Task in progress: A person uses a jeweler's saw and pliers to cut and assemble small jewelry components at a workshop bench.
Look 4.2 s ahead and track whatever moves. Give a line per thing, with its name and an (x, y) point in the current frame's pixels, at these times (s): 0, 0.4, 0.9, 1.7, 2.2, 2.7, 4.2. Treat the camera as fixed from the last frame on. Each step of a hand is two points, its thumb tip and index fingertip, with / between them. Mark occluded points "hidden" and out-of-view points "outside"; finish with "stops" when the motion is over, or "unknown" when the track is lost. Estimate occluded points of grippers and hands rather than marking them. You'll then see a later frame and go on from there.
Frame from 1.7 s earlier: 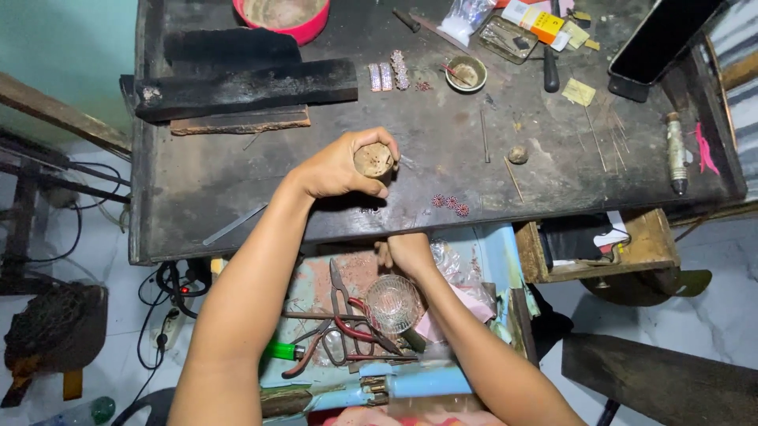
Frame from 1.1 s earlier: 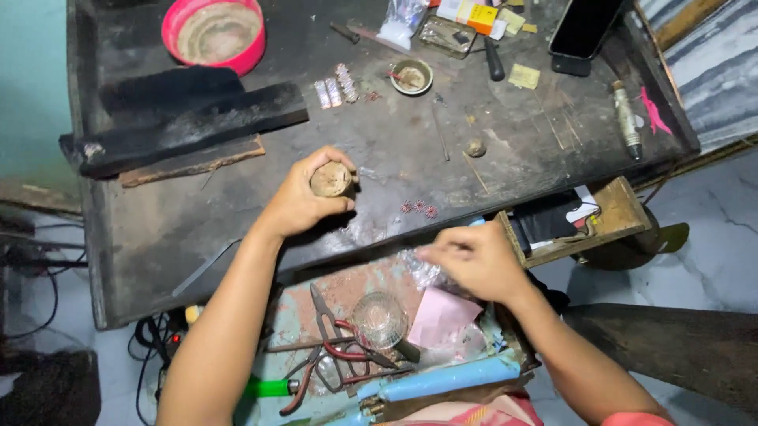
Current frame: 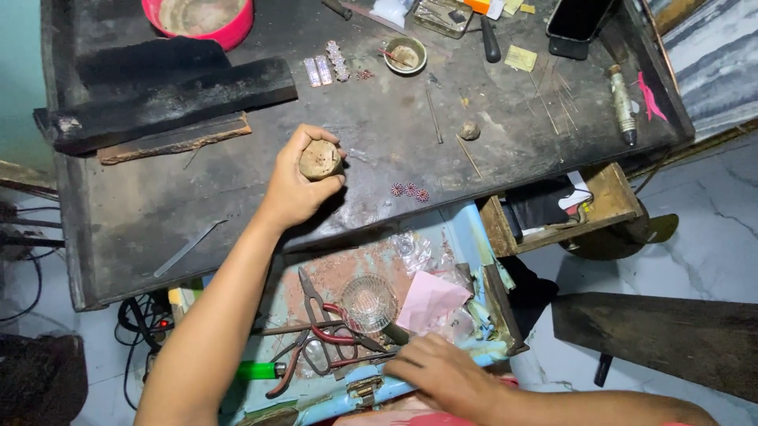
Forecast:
left hand: (340, 179)/(333, 145) (340, 177)/(332, 145) (340, 178)/(333, 140) (306, 194)/(270, 150) (280, 187)/(249, 159) (292, 189)/(267, 163) (283, 191)/(260, 168)
right hand: (404, 381)/(383, 368) (359, 401)/(337, 376) (474, 110)/(472, 99) (467, 90)/(461, 79) (323, 134)/(320, 123) (327, 140)/(326, 138) (313, 155)/(315, 153)

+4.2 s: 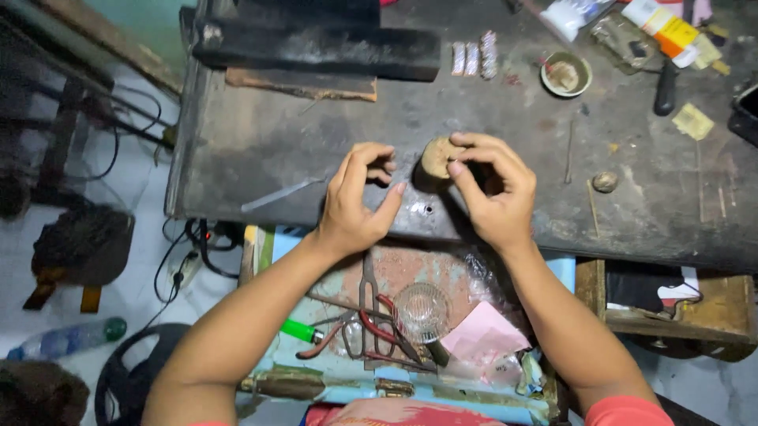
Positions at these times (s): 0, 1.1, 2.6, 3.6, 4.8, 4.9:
red-handled pliers: (381, 325) (377, 340) (421, 167) (441, 180) (420, 177) (429, 175)
left hand: (400, 184)/(389, 154) (381, 344)/(389, 310) (436, 206)/(424, 177) (433, 205)/(428, 181) (428, 209)/(411, 183) (432, 209)/(420, 182)
right hand: (451, 162)/(453, 160) (451, 170)/(465, 143) (457, 176)/(478, 147) (459, 175)/(489, 154) (443, 186)/(483, 145) (444, 183)/(486, 144)

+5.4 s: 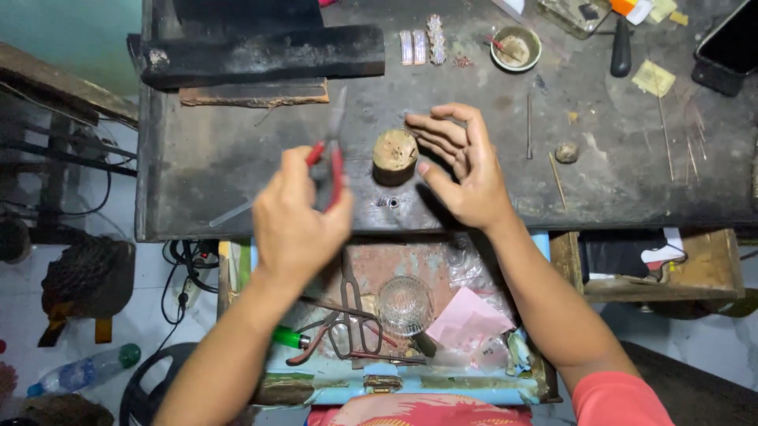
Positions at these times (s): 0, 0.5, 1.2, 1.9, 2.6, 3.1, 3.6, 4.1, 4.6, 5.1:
red-handled pliers: (330, 154) (243, 170) stops
red-stoned jewelry cluster: hidden hidden (404, 141) (401, 141) (414, 140) (432, 164) (446, 184) (446, 184) hidden hidden
left hand: (339, 187)/(315, 156) (258, 170)/(205, 146) (306, 194)/(281, 175) (421, 160)/(404, 106) (422, 167)/(418, 121) (370, 211)/(353, 183) (366, 205)/(357, 197) (363, 205)/(359, 201) (364, 206)/(363, 202) (259, 224)/(263, 219)
right hand: (419, 161)/(437, 113) (462, 189)/(459, 161) (410, 147)/(410, 131) (408, 146)/(410, 140) (416, 147)/(420, 144) (447, 156)/(444, 149) (441, 167)/(436, 161) (436, 145)/(446, 155) (442, 143)/(438, 132) (410, 163)/(405, 146)

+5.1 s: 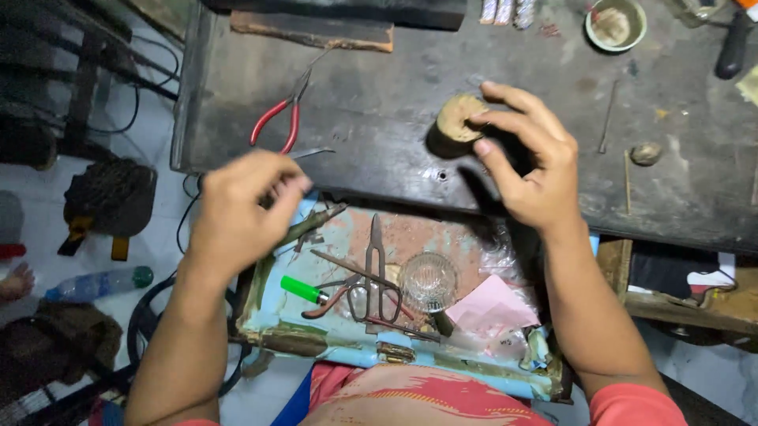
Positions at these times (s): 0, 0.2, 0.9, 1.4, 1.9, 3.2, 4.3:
red-handled pliers: (283, 112) (283, 112) (287, 108) (457, 192) (458, 165) (430, 218) (360, 164)
left hand: (296, 177)/(301, 174) (303, 201)/(307, 191) (287, 128)/(279, 112) (447, 175)/(475, 176) (454, 150)/(482, 164) (430, 194)/(464, 211) (361, 162)/(384, 159)
right hand: (475, 141)/(472, 120) (471, 140)/(471, 115) (474, 141)/(482, 104) (486, 140)/(493, 103) (494, 134)/(494, 105) (548, 144)/(558, 125) outside

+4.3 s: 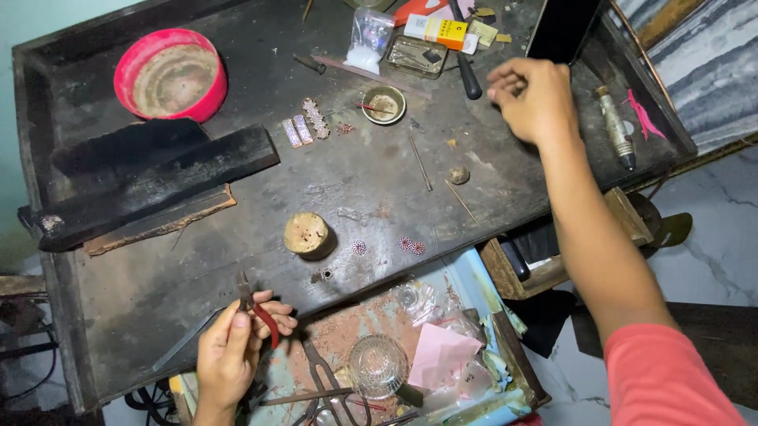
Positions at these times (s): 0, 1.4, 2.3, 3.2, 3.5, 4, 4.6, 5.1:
small metal pin: hidden hidden (317, 268) (318, 283) (319, 282) (302, 234) (294, 242) (291, 245)
right hand: (489, 94)/(488, 85) (429, 55)/(416, 57) (320, 270)/(310, 264) (326, 277)/(323, 283) (323, 279)/(322, 281) (309, 229)/(303, 212) (302, 234)/(297, 234) (296, 235)/(292, 237)

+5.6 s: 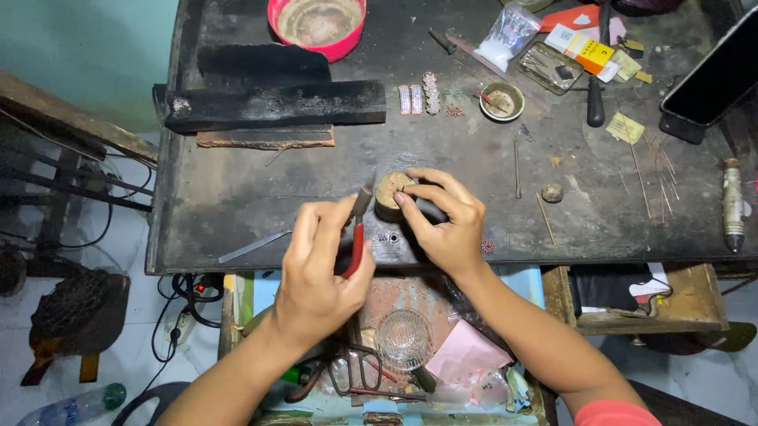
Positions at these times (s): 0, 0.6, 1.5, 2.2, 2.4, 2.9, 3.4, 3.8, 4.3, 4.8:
red-handled pliers: (356, 231) (371, 220) (353, 213) (259, 200) stops
red-stoned jewelry cluster: hidden hidden hidden hidden hidden (421, 210) (401, 194) stops
jeweler's saw: hidden hidden hidden (272, 291) (272, 291) (272, 291) (272, 291) (272, 291) (278, 293) (299, 307)
left hand: (363, 242)/(363, 198) (385, 220)/(374, 189) (367, 215)/(357, 185) (270, 209)/(248, 191) (269, 209)/(250, 190) (266, 207)/(249, 191) (265, 204)/(247, 188) (312, 299)/(296, 296) (290, 312)/(289, 297) (318, 365)/(329, 361)
right hand: (401, 191)/(404, 190) (394, 208)/(403, 195) (388, 213)/(400, 193) (417, 208)/(427, 170) (466, 229)/(466, 207) (420, 216)/(414, 205) (406, 198)/(407, 186) (410, 195)/(410, 192) (414, 191)/(414, 192) (417, 190)/(414, 195)

